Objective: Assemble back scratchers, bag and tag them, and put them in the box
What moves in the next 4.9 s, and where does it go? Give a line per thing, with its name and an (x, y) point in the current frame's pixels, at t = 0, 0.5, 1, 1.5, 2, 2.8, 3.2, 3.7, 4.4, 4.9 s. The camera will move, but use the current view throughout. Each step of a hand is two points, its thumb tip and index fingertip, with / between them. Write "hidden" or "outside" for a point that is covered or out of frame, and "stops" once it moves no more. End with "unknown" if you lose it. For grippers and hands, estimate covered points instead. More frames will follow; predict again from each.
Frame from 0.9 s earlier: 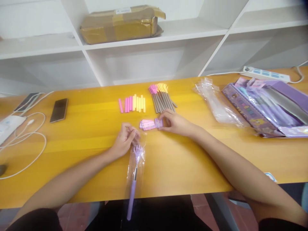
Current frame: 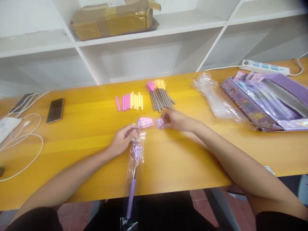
small purple tag: (160, 123) (163, 122) (165, 125) (148, 127) (146, 126) (142, 135) (142, 135) (142, 135) (142, 136) (143, 141)
left hand: (136, 130)/(140, 130) (135, 130)/(142, 128) (133, 129)/(142, 128) (132, 127)/(143, 128) (133, 130)/(143, 127) (132, 130)/(143, 126) (132, 130)/(143, 125) (133, 130)/(143, 125) (141, 138)/(142, 119) (142, 140)/(146, 130)
right hand: (161, 129)/(164, 119) (163, 128)/(164, 120) (160, 130)/(163, 124) (151, 126)/(143, 122) (149, 127)/(147, 124) (151, 134)/(143, 129) (151, 136)/(143, 128) (152, 136)/(143, 130) (149, 130)/(146, 120) (147, 139)/(143, 140)

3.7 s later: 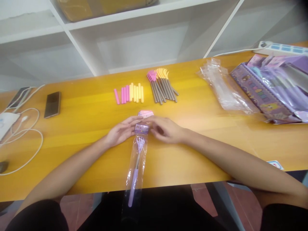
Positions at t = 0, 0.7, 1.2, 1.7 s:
purple back scratcher in clear bag: (135, 170) (135, 170) (135, 176) (134, 181)
small purple tag: (142, 129) (142, 130) (143, 135) (142, 138)
left hand: (132, 124)/(143, 118) (141, 132)/(142, 112) (142, 134)/(146, 123) (143, 138)/(147, 127)
right hand: (153, 129)/(143, 124) (149, 123)/(146, 114) (147, 134)/(143, 134) (149, 146)/(143, 142)

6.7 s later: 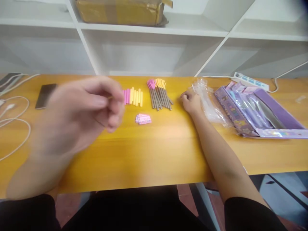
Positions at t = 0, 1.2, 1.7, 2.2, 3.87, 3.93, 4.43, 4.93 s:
pink handle sleeve: hidden (116, 98) (116, 96) (116, 97) (114, 97) (114, 97) (123, 102) (133, 109)
telescopic rod with pink claw: hidden hidden hidden (156, 97) (156, 95) (158, 94) (153, 76) (171, 99)
right hand: (184, 96)/(180, 98) (181, 96)/(177, 98) (156, 103)/(159, 101) (152, 108)/(159, 108) (162, 100)/(162, 107) (164, 97)/(164, 106) (151, 98)/(147, 103) (146, 102)/(144, 105)

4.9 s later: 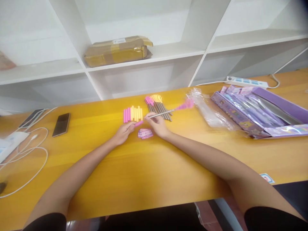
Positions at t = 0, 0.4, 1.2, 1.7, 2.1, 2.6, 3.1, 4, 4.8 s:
pink handle sleeve: (136, 125) (135, 125) (135, 126) (136, 131) (130, 123) (131, 123) (131, 125) (131, 125) (133, 128)
telescopic rod with pink claw: (167, 112) (167, 118) (167, 121) (169, 123) (155, 112) (160, 113) (159, 115) (155, 119) (152, 125)
left hand: (135, 125)/(138, 124) (135, 124)/(136, 128) (136, 127)/(139, 127) (137, 130)/(141, 129) (132, 123)/(136, 122) (133, 124)/(136, 122) (132, 124)/(136, 123) (133, 124)/(136, 123) (136, 128)/(138, 127)
right hand: (145, 118)/(145, 120) (149, 118)/(146, 120) (146, 119)/(144, 122) (146, 122)/(144, 126) (161, 105)/(159, 111) (176, 87)/(172, 97) (171, 88)/(165, 102) (163, 100)/(161, 109) (157, 112)/(157, 120)

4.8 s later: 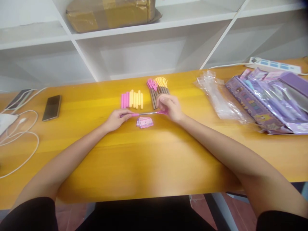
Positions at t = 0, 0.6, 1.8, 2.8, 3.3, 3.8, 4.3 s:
pink handle sleeve: (130, 115) (131, 117) (130, 113) (84, 95) (89, 93) (87, 93) (92, 91)
telescopic rod with pink claw: (153, 113) (150, 116) (149, 113) (146, 89) (148, 88) (148, 88) (151, 86)
left hand: (133, 115)/(136, 114) (136, 117)/(138, 116) (133, 115)/(135, 113) (86, 95)/(86, 96) (86, 95)/(87, 93) (83, 91)/(81, 94) (90, 88)/(86, 95)
right hand: (159, 97)/(158, 108) (154, 103)/(154, 112) (153, 112)/(151, 112) (198, 84)/(201, 86) (203, 84)/(202, 83) (205, 83)/(203, 85) (198, 77)/(194, 84)

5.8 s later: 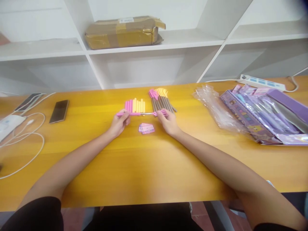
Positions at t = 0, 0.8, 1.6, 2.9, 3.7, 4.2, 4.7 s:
pink handle sleeve: (129, 114) (92, 101) (91, 100) (120, 121) (123, 119) (85, 102) (88, 101)
telescopic rod with pink claw: (151, 114) (152, 97) (150, 97) (146, 119) (147, 116) (150, 98) (150, 98)
left hand: (130, 112)/(126, 119) (86, 94)/(81, 103) (88, 92)/(84, 104) (129, 111)/(125, 126) (130, 111)/(124, 125) (89, 94)/(84, 104) (86, 92)/(90, 105)
right hand: (157, 111)/(157, 117) (209, 89)/(211, 95) (203, 91)/(203, 96) (153, 116)/(157, 127) (154, 114)/(156, 127) (207, 88)/(209, 93) (206, 91)/(204, 97)

